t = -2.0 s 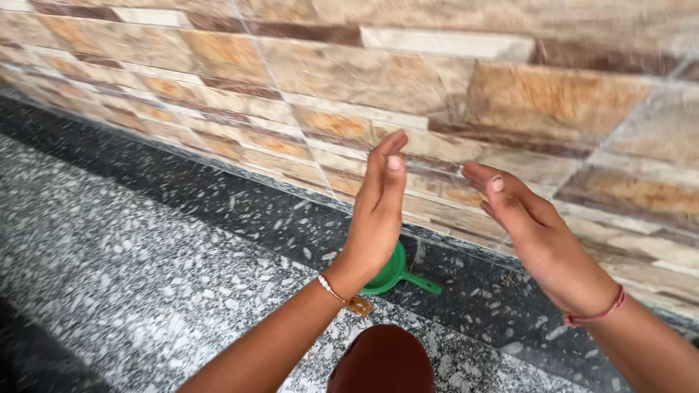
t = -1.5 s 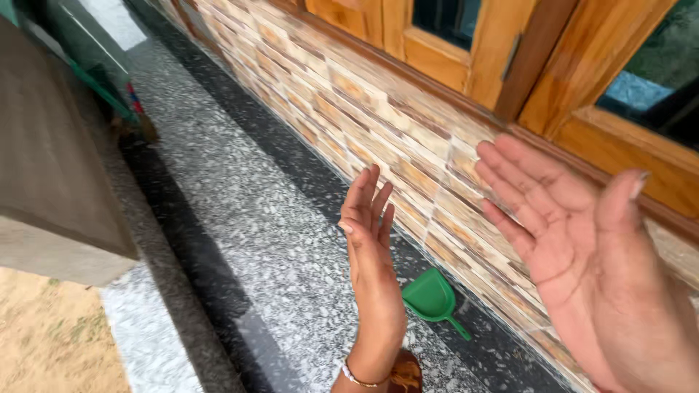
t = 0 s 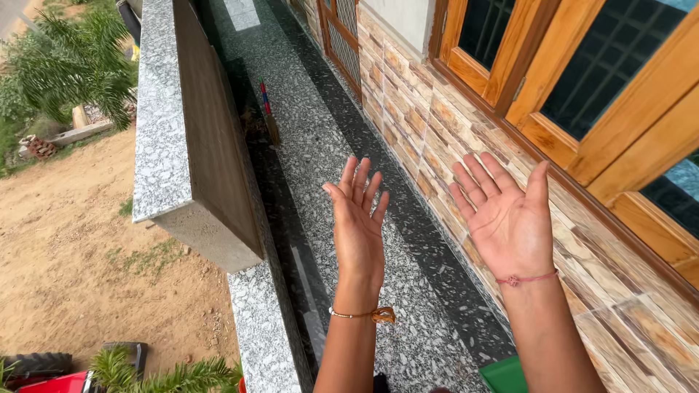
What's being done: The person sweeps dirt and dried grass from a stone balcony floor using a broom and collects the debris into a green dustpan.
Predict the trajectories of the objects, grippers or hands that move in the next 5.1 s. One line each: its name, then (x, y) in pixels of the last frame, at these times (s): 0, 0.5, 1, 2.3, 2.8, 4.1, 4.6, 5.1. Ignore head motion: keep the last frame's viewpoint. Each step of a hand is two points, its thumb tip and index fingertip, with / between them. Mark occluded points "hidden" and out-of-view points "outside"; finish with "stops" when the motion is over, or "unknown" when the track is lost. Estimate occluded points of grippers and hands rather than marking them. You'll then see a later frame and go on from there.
left hand: (328, 186)/(354, 158) (239, 70)/(265, 62) (120, 23)/(142, 22) outside outside outside outside outside
right hand: (550, 162)/(479, 154) (387, 41)/(348, 57) outside outside outside outside outside outside

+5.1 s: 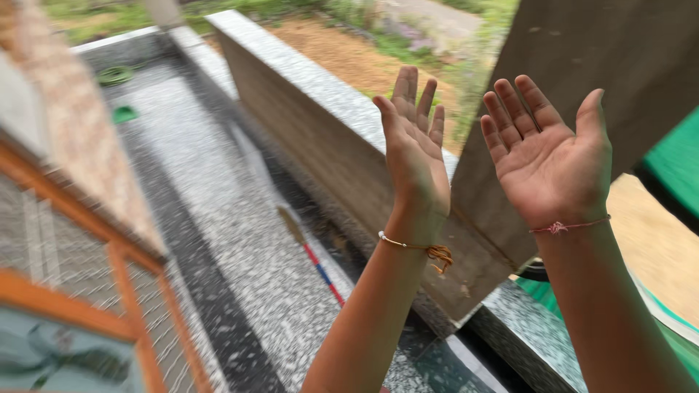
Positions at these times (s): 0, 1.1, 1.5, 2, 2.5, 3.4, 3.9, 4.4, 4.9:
grass broom with red, blue and green handle: (312, 258) (312, 258) (312, 258) (312, 258) (312, 258) (261, 220) (283, 264) (293, 253) (262, 228)
left hand: (375, 101)/(404, 67) (280, 119)/(273, 114) (262, 135)/(250, 138) (257, 200)/(251, 210) (248, 227)/(245, 235) (244, 234)/(241, 244) (249, 231)/(242, 242) (249, 228)/(244, 241) (251, 223)/(246, 236)
right hand: (604, 89)/(520, 77) (286, 95)/(272, 109) (276, 145)/(269, 150) (267, 179)/(268, 184) (262, 226)/(268, 221) (266, 219)/(271, 217) (283, 220)/(287, 219) (290, 210)/(289, 210) (275, 193)/(268, 197)

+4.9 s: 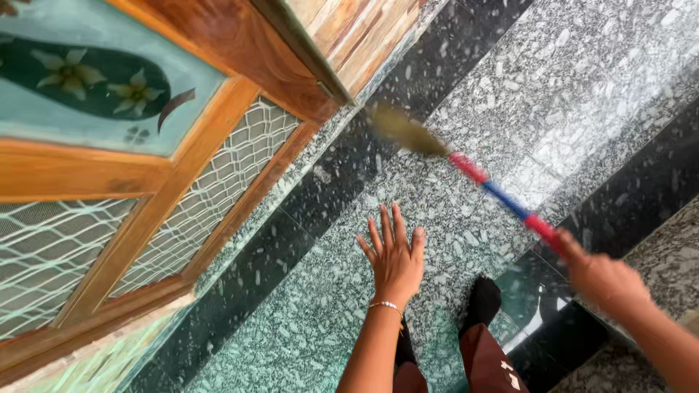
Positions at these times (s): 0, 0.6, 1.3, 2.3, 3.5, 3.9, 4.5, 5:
grass broom with red, blue and green handle: (486, 183) (419, 269) (495, 142) (424, 270) (471, 266) (472, 314) (609, 186) (479, 240)
left hand: (419, 229)/(394, 206) (412, 232)/(385, 209) (413, 240)/(390, 212) (407, 295)/(405, 252) (398, 299)/(408, 260) (439, 277)/(450, 242) (519, 227)/(525, 197) (515, 219)/(525, 195)
right hand: (569, 254)/(565, 223) (486, 312)/(456, 273) (558, 253)/(565, 208) (470, 372)/(468, 327) (418, 306)/(433, 298) (388, 327)/(411, 334) (537, 234)/(545, 232) (408, 247)/(426, 257)

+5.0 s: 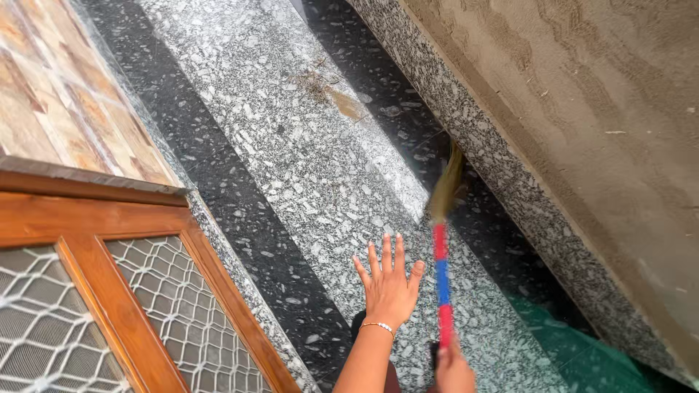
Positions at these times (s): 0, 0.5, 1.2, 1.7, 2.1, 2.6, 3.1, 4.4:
grass broom with red, blue and green handle: (441, 259) (425, 203) (484, 252) outside (561, 366) (495, 226) (399, 194) (390, 222)
left hand: (422, 262)/(397, 236) (427, 276)/(406, 245) (515, 364)/(497, 321) outside/(592, 387) outside/(581, 383) (454, 332)/(429, 296) (369, 258)/(348, 238) (354, 209)/(327, 215)
right hand: (441, 344)/(454, 322) (438, 306)/(448, 283) (496, 350)/(501, 320) outside outside (495, 331)/(502, 317) (409, 261)/(410, 269) (456, 166)/(431, 169)

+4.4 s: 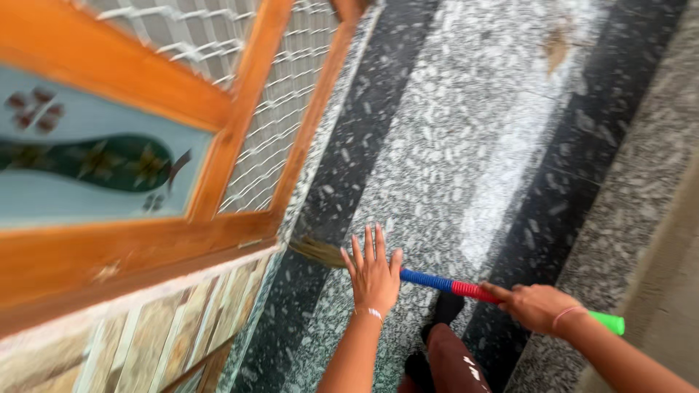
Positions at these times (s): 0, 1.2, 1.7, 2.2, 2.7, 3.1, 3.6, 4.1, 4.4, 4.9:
grass broom with red, blue and green handle: (408, 275) (509, 208) (463, 111) (512, 148) (436, 251) (556, 171) (433, 178) (551, 191) (495, 239) (547, 270)
left hand: (399, 251)/(376, 226) (420, 240)/(394, 220) (431, 220)/(404, 200) (444, 219)/(424, 196) (446, 223)/(432, 195) (433, 216)/(423, 187) (449, 207)/(443, 176) (455, 213)/(452, 181) (481, 237)/(483, 204) (520, 275)/(524, 244)
right hand: (504, 309)/(484, 282) (584, 285)/(575, 250) (548, 183)/(527, 146) (577, 228)/(567, 188) (518, 303)/(491, 276) (554, 245)/(556, 239) (433, 241)/(438, 229) (513, 265)/(527, 253) (488, 322)/(497, 300) (462, 336)/(472, 330)

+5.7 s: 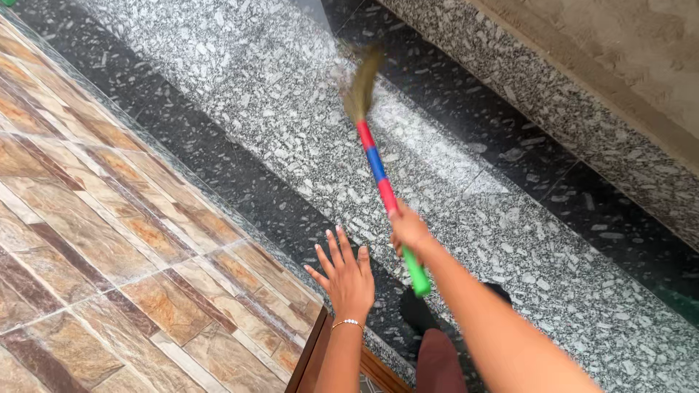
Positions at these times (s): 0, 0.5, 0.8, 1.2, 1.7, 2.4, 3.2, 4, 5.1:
grass broom with red, blue and green handle: (371, 151) (426, 210) (419, 208) (555, 284) (454, 179) (503, 226) (427, 166) (426, 109) (528, 146)
left hand: (363, 249)/(340, 230) (384, 257)/(358, 237) (407, 262)/(382, 240) (505, 282)/(479, 250) (478, 266)/(442, 244) (479, 264)/(444, 243) (396, 250)/(371, 234) (381, 225)/(357, 212) (438, 231)/(404, 228)
right hand: (391, 210)/(392, 199) (444, 296)/(454, 276) (458, 311)/(460, 287) (531, 369)/(543, 355) (488, 245)/(488, 224) (537, 306)/(542, 313) (478, 238)/(482, 248) (488, 186)/(498, 191) (683, 133)/(689, 119)

